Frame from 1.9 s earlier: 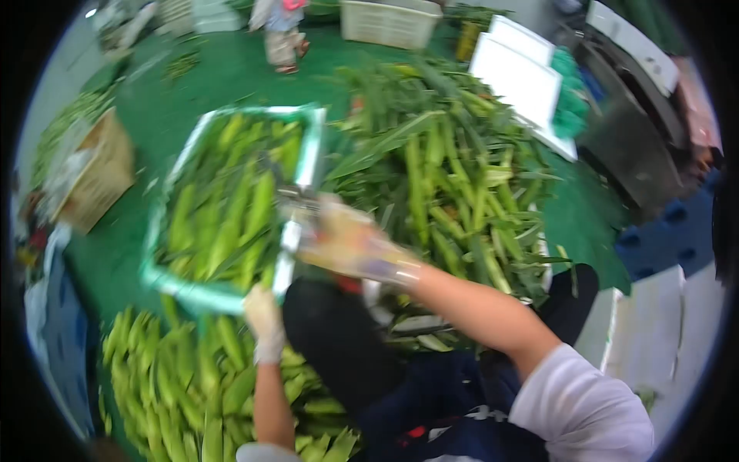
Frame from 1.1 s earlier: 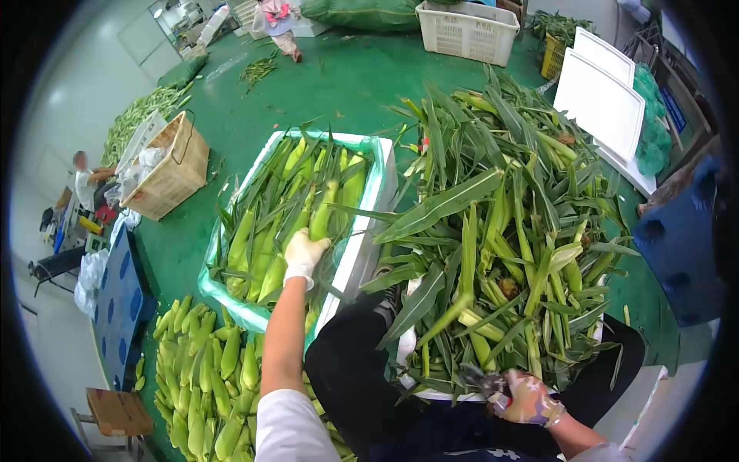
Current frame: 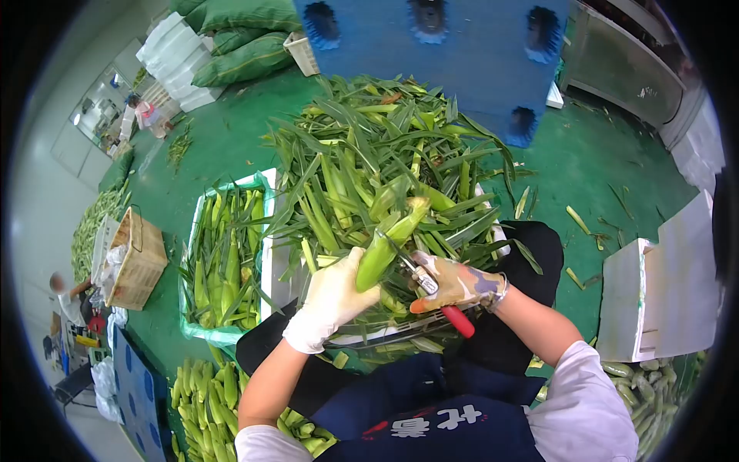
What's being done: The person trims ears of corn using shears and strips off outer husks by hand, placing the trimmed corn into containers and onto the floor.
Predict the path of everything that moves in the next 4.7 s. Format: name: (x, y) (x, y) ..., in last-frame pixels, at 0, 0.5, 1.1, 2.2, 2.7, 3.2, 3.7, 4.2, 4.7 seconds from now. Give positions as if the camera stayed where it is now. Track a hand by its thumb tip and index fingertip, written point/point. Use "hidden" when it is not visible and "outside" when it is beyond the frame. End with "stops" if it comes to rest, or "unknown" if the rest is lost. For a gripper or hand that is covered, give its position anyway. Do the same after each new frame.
red-handled pruning shears: (426, 282) (428, 284) (400, 318) (409, 182) (438, 214) (418, 276) (361, 301) (398, 259) (399, 226)
ear of corn: (383, 248) (355, 289) (307, 240) (206, 393) hidden hidden hidden hidden hidden
ear of corn: hidden hidden hidden (227, 280) (227, 280) (189, 252) (291, 251) (302, 226) (297, 251)
left hand: (373, 285)/(359, 253) (355, 269)/(375, 270) (244, 232)/(262, 231) (167, 412)/(179, 398) (195, 321)/(189, 317) (186, 252)/(183, 242) (243, 243)/(257, 229) (281, 200)/(292, 199) (297, 226)/(302, 217)
right hand: (413, 308)/(411, 270) (415, 316)/(407, 292) (382, 340)/(402, 302) (392, 206)/(404, 195) (422, 231)/(434, 194) (397, 300)/(405, 256) (335, 314)/(348, 291) (371, 279)/(393, 245) (383, 251)/(393, 222)

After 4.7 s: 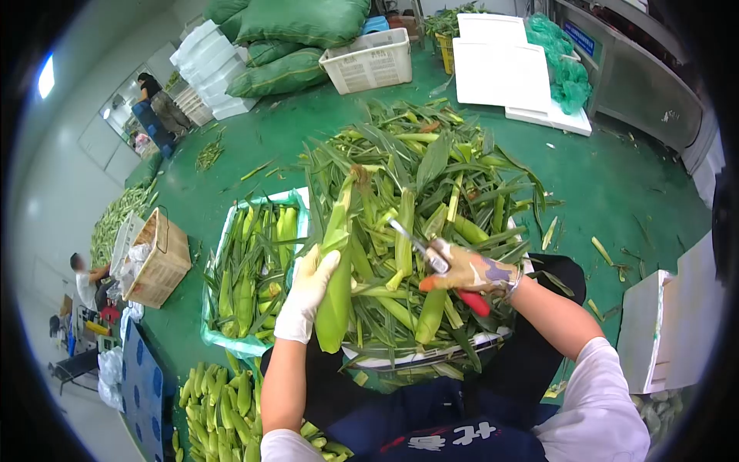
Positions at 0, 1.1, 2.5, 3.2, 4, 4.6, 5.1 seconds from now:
red-handled pruning shears: (436, 260) (440, 201) (416, 294) (357, 349) (433, 292) (455, 271) (383, 228)
ear of corn: (335, 277) (346, 292) hidden hidden hidden hidden hidden
ear of corn: hidden hidden (241, 291) (249, 246) (356, 216) (380, 288) (291, 337)
left hand: (337, 254)/(341, 245) (365, 301)/(343, 280) (242, 308)/(234, 303) (221, 231)/(234, 225) (365, 242)/(346, 220) (389, 314)/(389, 269) (236, 348)/(256, 333)
right hand: (420, 283)/(430, 255) (424, 220)/(433, 207) (405, 314)/(411, 301) (343, 366)/(365, 323) (418, 310)/(426, 288) (430, 292)/(437, 282) (373, 244)/(376, 218)

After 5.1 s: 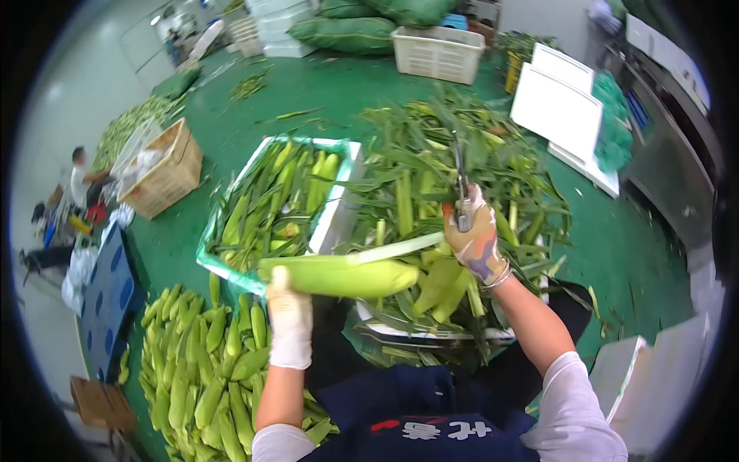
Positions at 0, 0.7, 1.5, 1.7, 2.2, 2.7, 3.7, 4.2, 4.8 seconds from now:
red-handled pruning shears: (462, 196) (514, 193) (417, 235) (432, 224) (500, 248) (465, 271) (494, 306) (499, 289) (486, 274)
ear of corn: (327, 179) (327, 179) (312, 160) (362, 199) (412, 228) (419, 214) (421, 280) (200, 327) hidden
left hand: (271, 272)/(292, 262) (298, 184)/(293, 184) (324, 178)/(319, 159) (352, 230)/(355, 197) (391, 247)/(405, 223) (401, 176)/(403, 179) (443, 280)/(443, 264) (214, 337)/(201, 323) (315, 204)/(311, 203)
right hand: (448, 208)/(458, 186) (495, 204)/(510, 184) (405, 257)/(428, 218) (415, 248)/(432, 202) (481, 268)/(502, 235) (449, 283)/(475, 255) (479, 331)/(480, 316) (485, 297)/(486, 287) (465, 292)/(477, 280)

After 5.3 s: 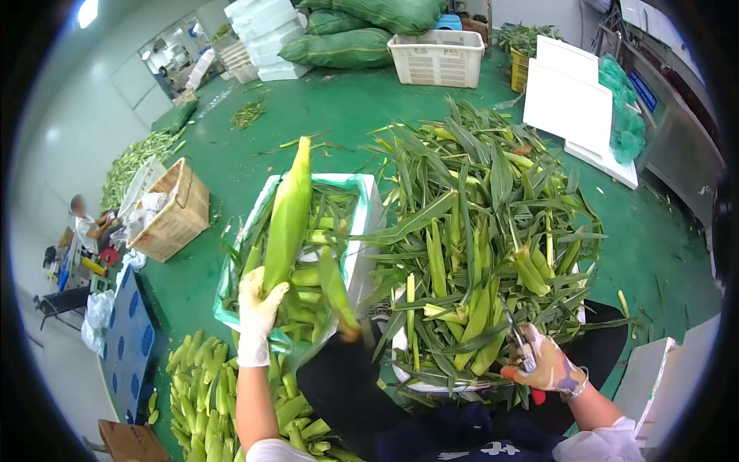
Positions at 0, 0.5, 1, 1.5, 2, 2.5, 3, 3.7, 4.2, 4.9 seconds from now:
red-handled pruning shears: (523, 350) (516, 327) (550, 342) (569, 279) (498, 373) (551, 348) (535, 370) (526, 364) (486, 354) (506, 375)
ear of corn: (286, 225) (455, 319) (485, 326) (483, 329) (489, 346) (490, 386) (410, 445) hidden hidden hidden
ear of corn: hidden (361, 341) (361, 341) (361, 341) (361, 341) (361, 341) (361, 341) (327, 304) (394, 295) (397, 256)
left hand: (283, 284)/(277, 272) (378, 356)/(377, 327) (435, 370)/(437, 352) (402, 341)/(409, 315) (498, 319)/(485, 300) (502, 372)/(502, 349) (401, 425)/(397, 396) (332, 311)/(342, 298) (330, 242)/(319, 236) (310, 252)/(330, 245)
right hand: (503, 376)/(516, 339) (493, 359)/(513, 291) (528, 357)/(534, 346) (562, 298)/(583, 275) (477, 391)/(489, 353) (537, 380)/(535, 367) (521, 399)/(521, 381) (510, 385)/(520, 371) (465, 379)/(501, 326) (487, 389)/(511, 345)

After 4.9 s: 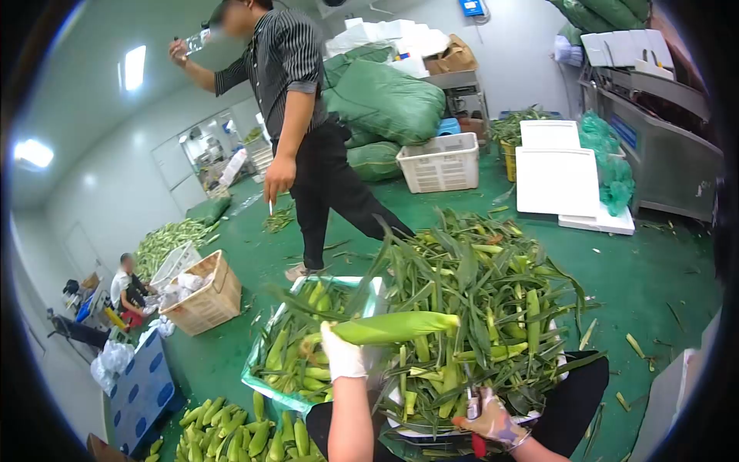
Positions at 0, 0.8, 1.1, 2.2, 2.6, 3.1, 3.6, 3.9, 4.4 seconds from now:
red-handled pruning shears: (473, 410) (470, 377) (485, 392) (435, 398) (472, 397) (463, 430) (491, 346) (445, 345) (495, 303)
ear of corn: (387, 328) (419, 342) (406, 340) (414, 371) (434, 388) (422, 419) outside hidden hidden
left hand: (323, 321)/(337, 318) (353, 335)/(365, 329) (344, 321)/(352, 322) (425, 363)/(409, 353) (438, 402)/(427, 380) (432, 407)/(436, 384) outside (260, 400)/(252, 392) (319, 328)/(310, 326)
right hand: (454, 419)/(479, 388) (448, 392)/(475, 360) (468, 406)/(470, 401) (416, 414)/(438, 388) (463, 419)/(464, 393) (448, 451)/(451, 431) (472, 366)/(490, 330) (449, 349)/(456, 323) (495, 311)/(498, 291)

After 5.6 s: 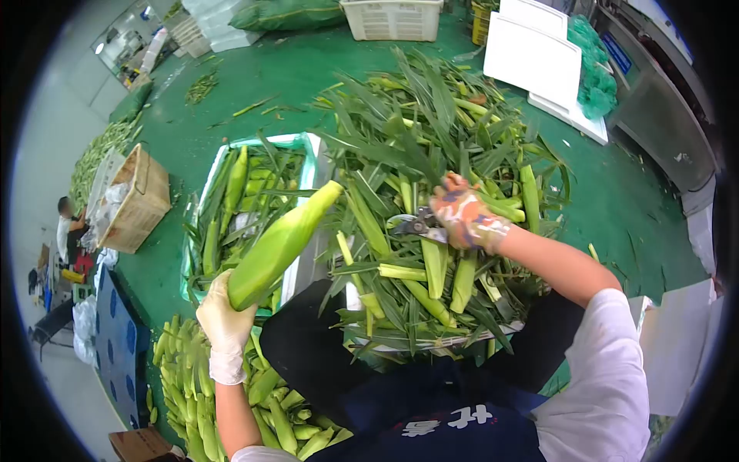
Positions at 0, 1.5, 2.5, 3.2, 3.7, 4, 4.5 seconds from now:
red-handled pruning shears: (425, 225) (509, 227) (515, 244) (532, 326) (525, 369) (586, 418) (539, 428)
ear of corn: (277, 248) (418, 248) (426, 300) (485, 327) (526, 322) (585, 380) (545, 398)
left hand: (250, 297)/(233, 273) (419, 330)/(412, 278) (378, 357)/(403, 294) (425, 319)/(461, 277) (536, 346)/(524, 308) (607, 378)/(595, 361) (550, 416)/(540, 389)
right hand: (449, 231)/(443, 206) (481, 249)/(493, 238) (509, 290)/(519, 219) (520, 353)/(528, 310) (501, 384)/(524, 344) (573, 420)/(596, 397) (527, 439)/(550, 420)

